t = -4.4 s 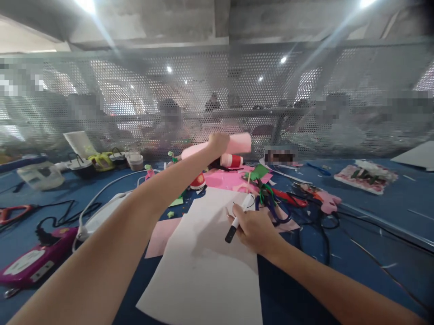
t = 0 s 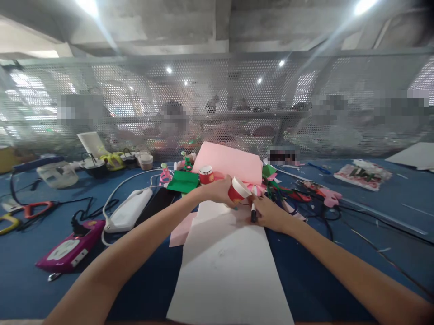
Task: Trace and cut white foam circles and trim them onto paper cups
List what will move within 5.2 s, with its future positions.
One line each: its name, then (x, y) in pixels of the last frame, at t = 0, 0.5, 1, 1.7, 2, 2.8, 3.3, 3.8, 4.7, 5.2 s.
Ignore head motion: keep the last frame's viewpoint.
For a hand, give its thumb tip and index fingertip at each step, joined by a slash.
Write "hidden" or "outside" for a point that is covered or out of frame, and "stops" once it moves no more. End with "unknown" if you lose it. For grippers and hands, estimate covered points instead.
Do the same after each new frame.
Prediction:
white marker: (254, 202) (269, 192) (295, 186) (292, 183) (290, 183) (289, 185) (289, 185) (283, 190) (285, 188) (293, 194)
black marker cap: (254, 216) (273, 209) (306, 191) (309, 191) (309, 191) (308, 191) (308, 192) hidden hidden (321, 188)
red and white paper cup: (238, 190) (223, 173) (229, 197) (234, 195) (236, 194) (239, 196) (239, 197) stops
left hand: (237, 206)/(234, 184) (223, 177)/(221, 162) (234, 200)/(242, 182) (241, 205)/(245, 182) (244, 208)/(244, 195) (242, 212)/(242, 193) (243, 213)/(241, 194) (241, 216)/(240, 194) (241, 217)/(243, 187) (239, 200)/(244, 185)
right hand: (246, 217)/(246, 201) (255, 195)/(258, 195) (290, 174)/(282, 185) (298, 174)/(283, 179) (296, 175)/(281, 180) (293, 175)/(280, 182) (292, 176)/(280, 182) (286, 182)/(271, 187) (292, 181)/(274, 184) (282, 181)/(278, 197)

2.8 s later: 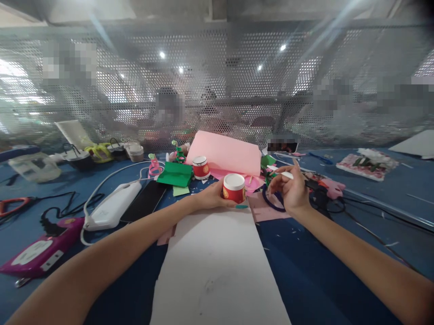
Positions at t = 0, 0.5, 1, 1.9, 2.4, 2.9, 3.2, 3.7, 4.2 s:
white marker: (290, 176) (290, 176) (283, 182) (286, 180) (296, 186) (272, 212) (269, 213) (269, 210) (271, 206)
black marker cap: (311, 183) (311, 184) hidden hidden (329, 180) (293, 212) (290, 213) (291, 210) (296, 204)
left hand: (237, 207)/(238, 185) (238, 208)/(236, 187) (236, 211)/(236, 187) (236, 212)/(238, 179) (233, 194)/(240, 177) stops
right hand: (295, 166)/(280, 173) (294, 166)/(280, 173) (287, 173)/(270, 179) (294, 171)/(273, 176) (283, 173)/(277, 190) (249, 205)/(261, 222) (246, 207)/(259, 221) (249, 204)/(261, 219) (254, 198)/(267, 216)

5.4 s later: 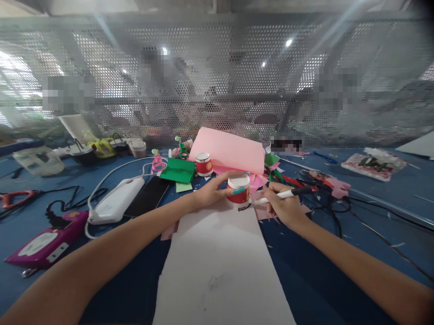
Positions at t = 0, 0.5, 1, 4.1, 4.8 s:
white marker: (280, 196) (280, 191) (278, 187) (239, 163) hidden
black marker cap: (302, 190) (301, 186) (295, 181) (241, 155) hidden
right hand: (261, 188)/(272, 204) (263, 185)/(270, 198) (262, 182)/(267, 192) (228, 175)/(232, 176) unknown

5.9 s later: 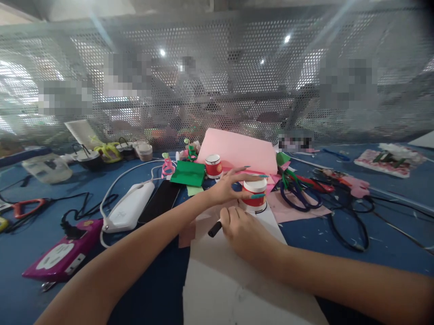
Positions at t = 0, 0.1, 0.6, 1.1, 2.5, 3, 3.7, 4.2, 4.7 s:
white marker: (226, 219) (226, 225) (261, 244) (258, 246) (280, 173) (269, 170) (255, 167) (275, 176) (281, 188)
black marker cap: (215, 229) (217, 235) (266, 267) (264, 267) (300, 158) (280, 156) (259, 154) (286, 159) (296, 168)
right hand: (231, 221)/(225, 219) (234, 226)/(228, 226) (262, 243)/(253, 241) (255, 244)/(250, 241) (281, 158)/(280, 173) unknown

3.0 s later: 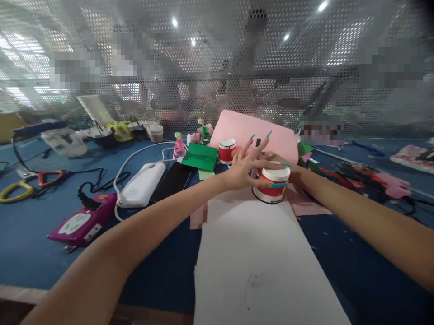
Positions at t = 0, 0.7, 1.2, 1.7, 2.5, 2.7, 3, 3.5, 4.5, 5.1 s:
white marker: (291, 157) (274, 153) (298, 164) (306, 177) (305, 167) (313, 174) (335, 157) (337, 156) (303, 166) (335, 152)
black marker cap: (308, 142) (281, 139) (315, 145) (329, 155) (332, 149) (339, 155) (389, 138) (370, 166) (301, 197) (283, 181)
red and white paper cup: (273, 183) (274, 183) (277, 181) (280, 180) (280, 180) (280, 180) (284, 180) (255, 146) (269, 149) (269, 149)

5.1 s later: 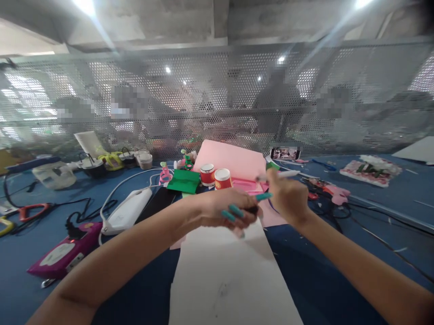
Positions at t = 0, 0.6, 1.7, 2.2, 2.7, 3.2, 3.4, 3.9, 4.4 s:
white marker: (279, 175) (273, 194) (246, 199) (241, 196) (215, 201) hidden hidden hidden hidden
black marker cap: (246, 200) (235, 190) hidden hidden hidden hidden hidden hidden hidden
red-handled scissors: (301, 192) (301, 192) (301, 192) (301, 192) (301, 192) (291, 182) (293, 175) (308, 165) (297, 166)
right hand: (274, 175)/(272, 178) (281, 181)/(268, 192) (260, 209)/(259, 218) (268, 186)/(265, 187) (291, 191)/(292, 183) (290, 185)/(291, 183) (301, 178)/(298, 175) (305, 170)/(311, 166) (288, 167)/(286, 171)

